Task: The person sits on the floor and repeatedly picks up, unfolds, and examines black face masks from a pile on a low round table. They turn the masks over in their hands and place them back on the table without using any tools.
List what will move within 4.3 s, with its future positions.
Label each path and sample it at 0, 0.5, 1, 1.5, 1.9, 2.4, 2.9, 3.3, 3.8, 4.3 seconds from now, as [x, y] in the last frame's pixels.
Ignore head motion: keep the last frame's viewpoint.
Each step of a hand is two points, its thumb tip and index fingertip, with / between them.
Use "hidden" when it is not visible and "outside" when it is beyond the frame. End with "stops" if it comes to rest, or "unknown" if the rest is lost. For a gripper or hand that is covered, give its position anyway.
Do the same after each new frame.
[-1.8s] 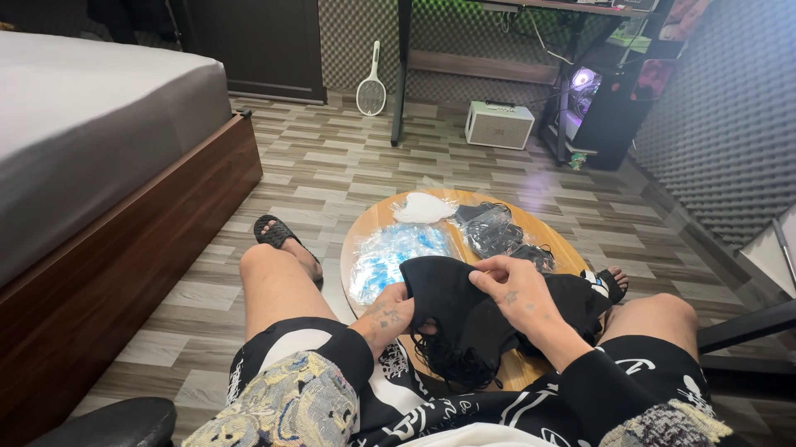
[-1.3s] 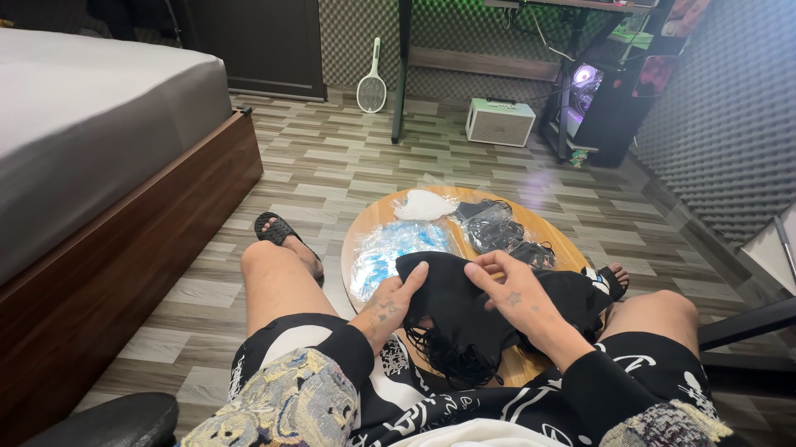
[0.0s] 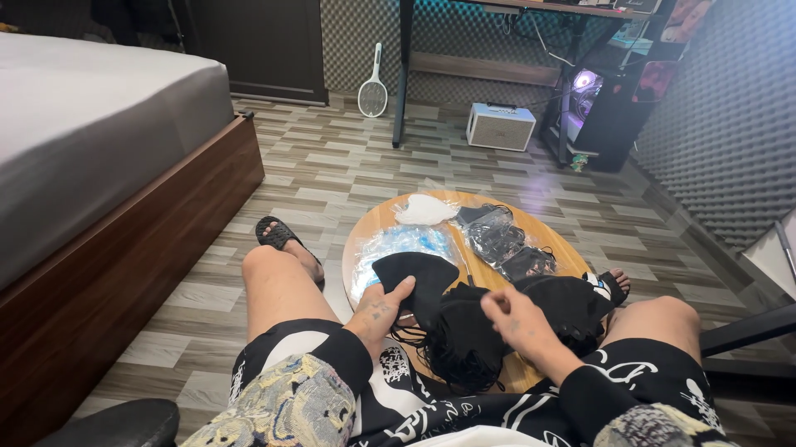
stack of black face masks: [418, 278] [424, 284] [423, 284] [412, 276] [413, 273] [432, 288] [441, 293] [448, 301] [448, 304] [428, 286]
black face mask: hidden [475, 327] [483, 319] [490, 307] [451, 299] [444, 292] hidden hidden hidden hidden
left hand: [420, 278]/[411, 295] [417, 281]/[408, 296] [416, 282]/[408, 296] [407, 275]/[400, 288] [430, 275]/[423, 286] [443, 279]/[439, 295] [436, 268]/[442, 293] [415, 257]/[417, 252] [440, 261]/[439, 269] [425, 281]/[418, 292]
right hand: [482, 300]/[486, 303] [495, 333]/[515, 319] [515, 308]/[520, 306] [529, 296]/[525, 288] [482, 285]/[474, 284] [472, 281]/[479, 274] [467, 273]/[468, 276] [474, 283]/[464, 286] [473, 285]/[463, 287] [484, 297]/[488, 298]

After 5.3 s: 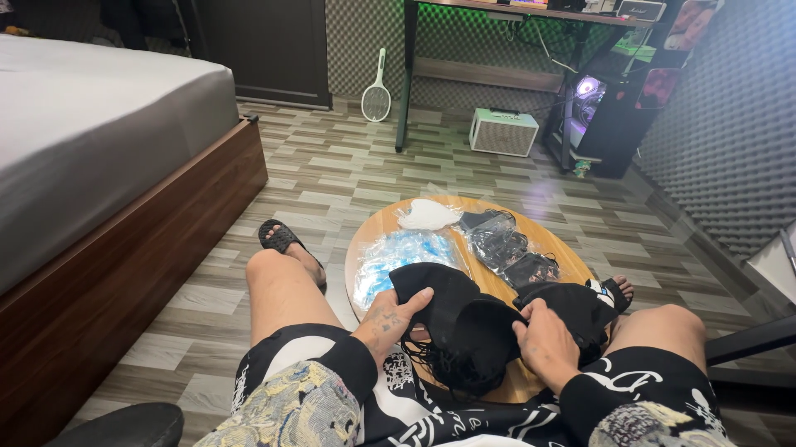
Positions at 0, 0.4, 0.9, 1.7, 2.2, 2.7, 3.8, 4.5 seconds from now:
stack of black face masks: [433, 288] [425, 284] [412, 275] [443, 288] [454, 312] [451, 313] [427, 289] [430, 291]
black face mask: [486, 328] [491, 318] [474, 311] [451, 309] hidden hidden hidden hidden
left hand: [430, 287]/[431, 292] [421, 281]/[415, 291] [414, 277]/[406, 289] [417, 251]/[438, 281] [438, 279]/[448, 285] [421, 265]/[432, 273] [417, 283]/[412, 293] [423, 287]/[417, 294]
right hand: [517, 323]/[525, 321] [526, 300]/[526, 292] [508, 289]/[498, 283] [486, 302]/[488, 303] [481, 288]/[473, 293] [478, 292]/[469, 308] [482, 328]/[493, 318] [507, 319]/[514, 319]

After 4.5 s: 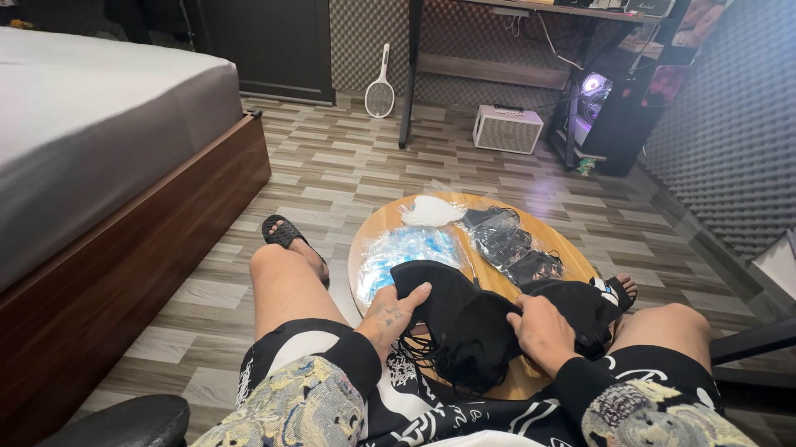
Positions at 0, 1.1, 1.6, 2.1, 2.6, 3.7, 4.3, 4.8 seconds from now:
stack of black face masks: [434, 287] [432, 284] [443, 293] [446, 299] [458, 298] [429, 284] stops
black face mask: [486, 324] [443, 300] hidden hidden hidden hidden hidden hidden
black face mask: hidden hidden hidden hidden hidden [476, 331] [483, 324] [497, 310]
left hand: [427, 282]/[421, 289] [405, 296]/[416, 290] [419, 243]/[450, 280] [439, 261]/[444, 279] [422, 254]/[430, 253] [424, 278]/[424, 287] [426, 280]/[424, 286] [432, 278]/[420, 287]
right hand: [511, 315]/[518, 315] [465, 288]/[468, 281] [476, 281]/[486, 281] [470, 274]/[462, 265] [488, 268]/[473, 264] [486, 337]/[502, 312] [509, 318]/[517, 315] [526, 290]/[519, 279]

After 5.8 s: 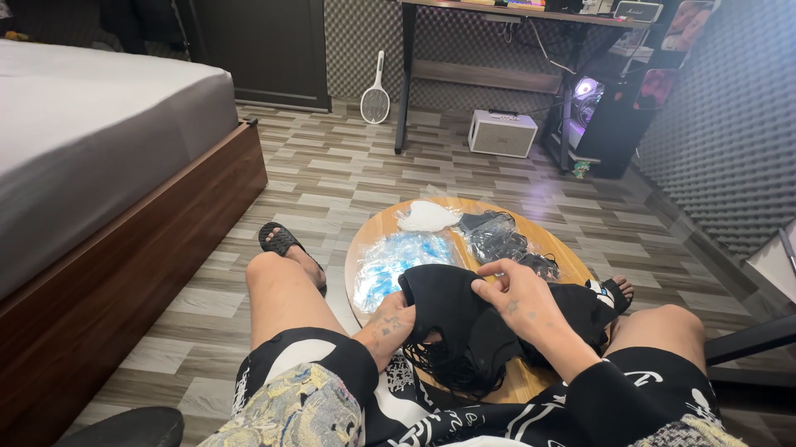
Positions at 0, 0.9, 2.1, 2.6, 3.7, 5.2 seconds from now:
stack of black face masks: [437, 292] [454, 305] [451, 309] [421, 286] [424, 289] [432, 293]
black face mask: hidden hidden hidden hidden [476, 328] [441, 297]
left hand: [450, 289]/[444, 297] [420, 264]/[438, 264] [452, 302]/[460, 307] [417, 279]/[407, 287] [417, 286]/[417, 288] [450, 284]/[448, 296]
right hand: [475, 286]/[481, 273] [480, 277]/[467, 278] [474, 283]/[457, 275] [480, 308]/[484, 301] [501, 320]/[507, 324] [463, 282]/[468, 270]

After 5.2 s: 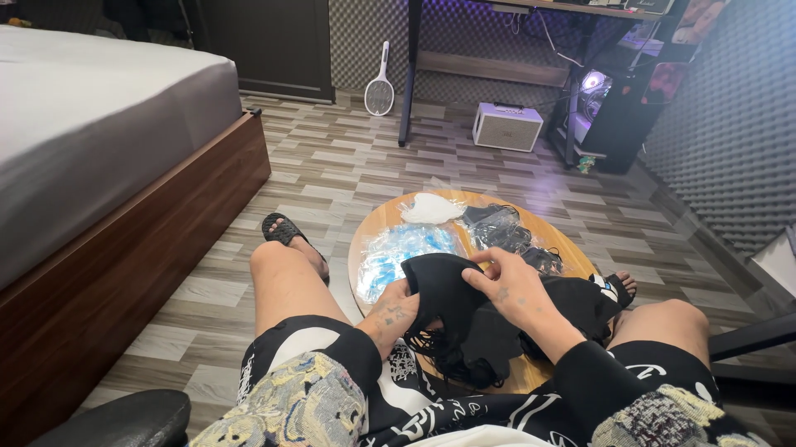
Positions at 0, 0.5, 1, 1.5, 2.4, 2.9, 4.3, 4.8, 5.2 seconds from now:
stack of black face masks: [438, 284] [444, 292] [451, 298] [449, 298] [428, 287] [430, 288] [428, 286] [436, 287] [442, 291]
black face mask: hidden hidden hidden hidden [474, 338] [478, 340] [438, 286] [446, 288] hidden
left hand: [457, 275]/[454, 288] [443, 269]/[442, 290] [419, 252]/[429, 252] [455, 279]/[456, 290] [423, 281]/[421, 285] [423, 281]/[421, 286] [430, 275]/[425, 282] [440, 270]/[440, 286] [444, 264]/[441, 284]
right hand: [468, 275]/[474, 263] [459, 264]/[457, 262] [469, 273]/[459, 282] [463, 267]/[455, 269] [487, 345]/[504, 312] [497, 337]/[510, 321] [464, 271]/[462, 266] [473, 279]/[475, 266] [470, 268]/[472, 263]

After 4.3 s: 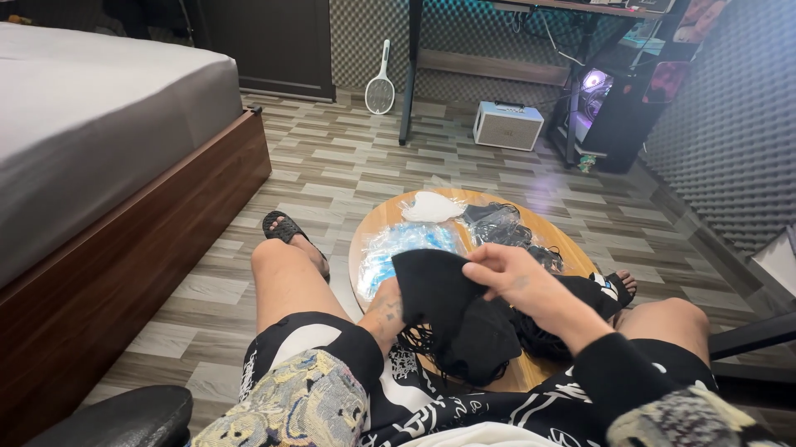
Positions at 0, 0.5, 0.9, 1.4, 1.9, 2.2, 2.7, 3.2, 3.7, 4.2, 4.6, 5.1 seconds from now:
stack of black face masks: [429, 283] [436, 284] [443, 288] [454, 297] [450, 300] [452, 300] [453, 293] [432, 273] [429, 271] [426, 280] [427, 280] [419, 276]
black face mask: hidden hidden hidden hidden hidden hidden hidden hidden [476, 321] [476, 321] [476, 319] [484, 306]
left hand: [431, 272]/[426, 280] [440, 267]/[440, 284] [445, 260]/[442, 281] [421, 247]/[426, 246] [419, 255]/[431, 264] [418, 252]/[430, 259] [452, 285]/[455, 297] [427, 270]/[426, 275] [422, 272]/[424, 271] [418, 276]/[411, 280] [420, 278]/[420, 279] [411, 274]/[402, 280]
right hand: [464, 269]/[462, 264] [473, 276]/[475, 263] [470, 265]/[473, 261] [477, 270]/[463, 270] [472, 274]/[482, 299] [476, 275]/[477, 297] [483, 260]/[463, 276] [482, 270]/[472, 278] [499, 312]/[499, 307] [483, 333]/[506, 313] [485, 335]/[499, 325] [503, 284]/[500, 279]

